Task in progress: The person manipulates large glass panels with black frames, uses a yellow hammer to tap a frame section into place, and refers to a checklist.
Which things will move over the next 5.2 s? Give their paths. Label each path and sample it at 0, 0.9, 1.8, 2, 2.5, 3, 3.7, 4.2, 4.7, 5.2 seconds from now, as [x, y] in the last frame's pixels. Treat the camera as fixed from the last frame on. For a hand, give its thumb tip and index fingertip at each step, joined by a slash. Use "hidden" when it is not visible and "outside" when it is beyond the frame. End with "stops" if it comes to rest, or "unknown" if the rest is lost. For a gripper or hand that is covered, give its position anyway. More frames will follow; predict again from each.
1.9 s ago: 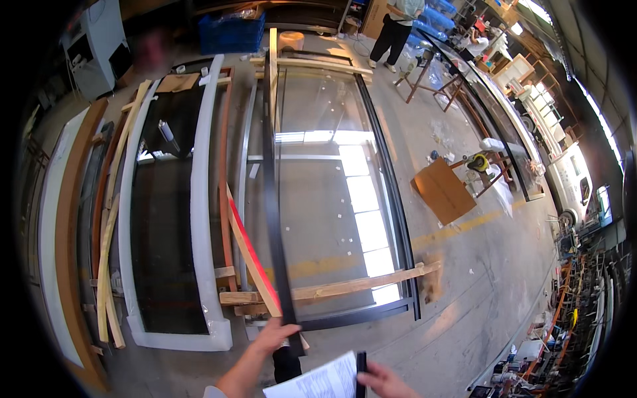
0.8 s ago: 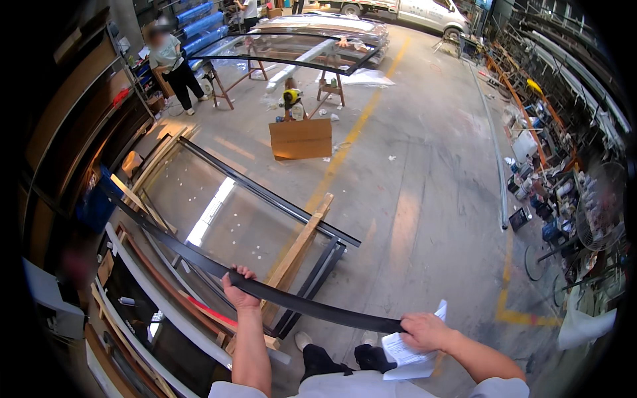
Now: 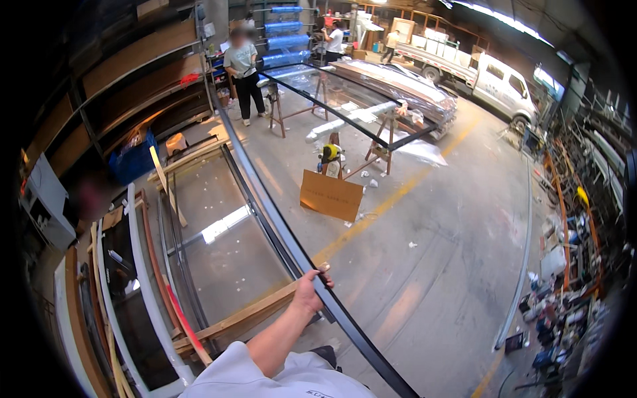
long black frame profile: [271, 212] [327, 139] [301, 105] [295, 105] [293, 114] [291, 106] [295, 96] [293, 107] [301, 109] [300, 109]
white paper checklist: hidden hidden [390, 204] [383, 203] [350, 140] [327, 105] stops
short black strip piece: hidden hidden [404, 184] [399, 183] [365, 126] [331, 95] stops
left hand: [318, 272]/[323, 272] [376, 187]/[373, 192] [329, 134]/[329, 138] [324, 135]/[324, 138] [320, 140]/[319, 141] [299, 110]/[300, 113] [306, 97]/[309, 96] [280, 96]/[281, 98] stops
right hand: outside/[424, 397] [454, 270]/[455, 269] [401, 186]/[405, 188] [398, 185]/[400, 189] [363, 126]/[367, 128] [332, 95]/[334, 96] [325, 99]/[330, 96] [323, 121]/[320, 125] stops

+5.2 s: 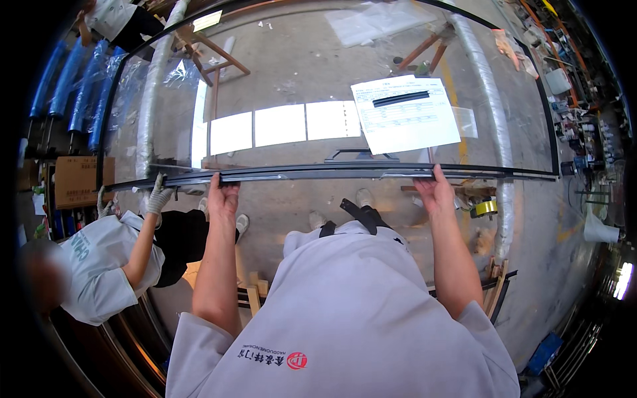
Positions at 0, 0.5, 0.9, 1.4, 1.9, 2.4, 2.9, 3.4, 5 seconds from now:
long black frame profile: [348, 174] [353, 176] [377, 165] [404, 170] [431, 178] [435, 175] [433, 175] [428, 178] [353, 158]
left hand: [215, 174]/[220, 171] [236, 176]/[238, 171] [225, 174]/[229, 171] [218, 172]/[225, 166] [267, 183]/[253, 168] [252, 168]/[259, 171] [267, 177]/[248, 167] [269, 188]/[255, 181] [272, 152]/[279, 146]
right hand: [437, 166]/[430, 165] [455, 168]/[448, 168] [442, 159]/[436, 159] [485, 168]/[477, 168] [491, 169]/[479, 172] [488, 171]/[475, 171] [484, 166]/[477, 170] [483, 167]/[475, 170] [416, 171]/[423, 155]

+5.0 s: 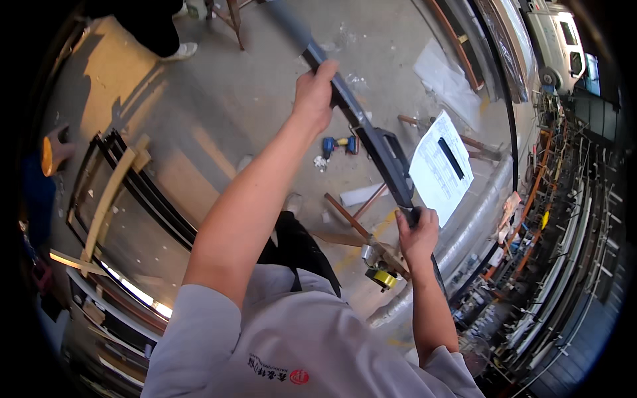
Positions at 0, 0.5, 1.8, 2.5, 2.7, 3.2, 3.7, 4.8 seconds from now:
long black frame profile: [380, 157] [408, 149] [405, 155] outside stops
left hand: [331, 65]/[337, 69] [334, 49]/[347, 58] [188, 229]/[185, 228] [143, 138]/[147, 138] [105, 125]/[111, 130] [72, 104]/[78, 113] [72, 85]/[75, 98] unknown
right hand: [398, 217]/[415, 213] [410, 208]/[424, 217] [410, 202]/[418, 204] unknown

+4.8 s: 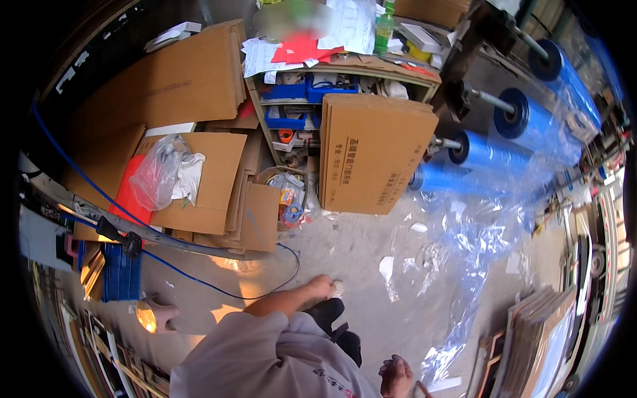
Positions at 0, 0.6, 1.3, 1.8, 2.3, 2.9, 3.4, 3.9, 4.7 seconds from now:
yellow-tipped hammer: hidden hidden [324, 130] [315, 144] [308, 172] [330, 288] [377, 394] outside outside
left hand: [335, 290]/[330, 290] [304, 145]/[300, 150] [319, 139]/[315, 139] [307, 166]/[305, 168] [334, 205]/[329, 210] [394, 293]/[387, 296] outside outside outside
right hand: [399, 361]/[393, 358] [440, 248]/[434, 253] [399, 187]/[398, 192] [389, 181]/[390, 193] [382, 140]/[376, 139] [334, 310]/[334, 318] [381, 395]/[383, 390] outside outside

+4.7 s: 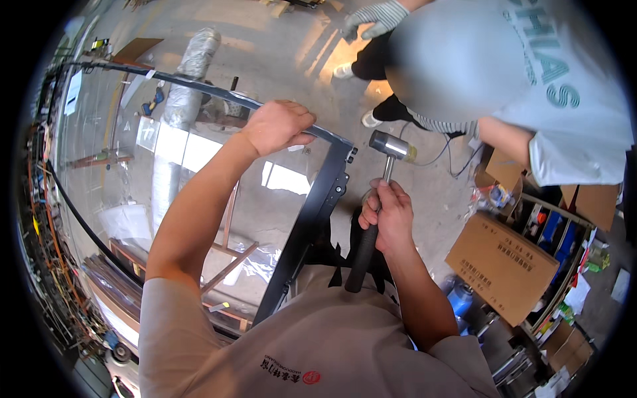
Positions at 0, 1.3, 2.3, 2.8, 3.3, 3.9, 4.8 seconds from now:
long black frame profile: [108, 67] [162, 63] [101, 69] [83, 67] [63, 75] [75, 61] [74, 43]
yellow-tipped hammer: [380, 194] [368, 200] [412, 133] [391, 127] [333, 83] [274, 83] [170, 70]
left hand: [308, 140]/[305, 125] [308, 139]/[301, 122] [313, 142]/[305, 128] [312, 144]/[302, 131] [315, 120]/[308, 141] [319, 129]/[326, 145] [289, 137]/[297, 153]
right hand: [383, 181]/[376, 189] [367, 184]/[360, 196] [402, 128]/[392, 120] [384, 129]/[377, 133] [320, 80]/[304, 75] [263, 85]/[257, 85] [160, 72]/[156, 71]

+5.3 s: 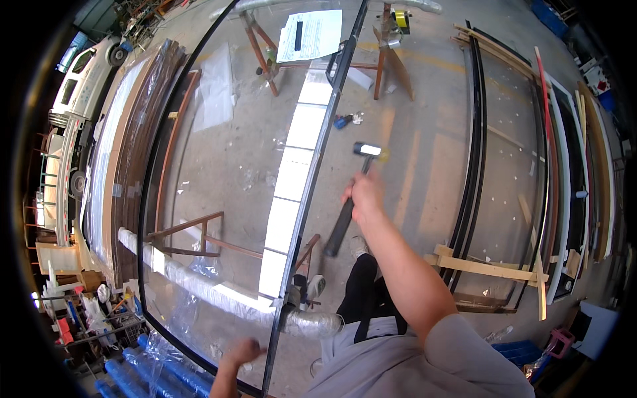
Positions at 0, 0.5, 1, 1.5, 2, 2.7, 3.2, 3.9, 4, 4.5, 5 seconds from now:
long black frame profile: [342, 70] [344, 62] [339, 67] [339, 67] [338, 63] [339, 66] [340, 71] [342, 86] stops
yellow-tipped hammer: [355, 191] [341, 142] [346, 136] [355, 79] [360, 78] [379, 69] [440, 216] [393, 169] [358, 184] [313, 385] [297, 384]
left hand: [267, 351]/[257, 352] [311, 154]/[302, 164] [317, 126]/[304, 133] [309, 133]/[301, 141] [311, 132]/[304, 139] [320, 125]/[310, 135] [316, 181]/[307, 190] [330, 171]/[326, 178] [331, 190]/[331, 193] [311, 381]/[314, 379] [300, 379]/[303, 386]
right hand: [354, 176]/[359, 163] [344, 133]/[353, 120] [343, 134]/[349, 118] [354, 75]/[362, 66] [359, 75]/[363, 68] [377, 59]/[381, 53] [432, 216]/[429, 198] [392, 174]/[377, 157] [361, 192]/[343, 174] [300, 285]/[308, 282] [319, 127]/[326, 147]

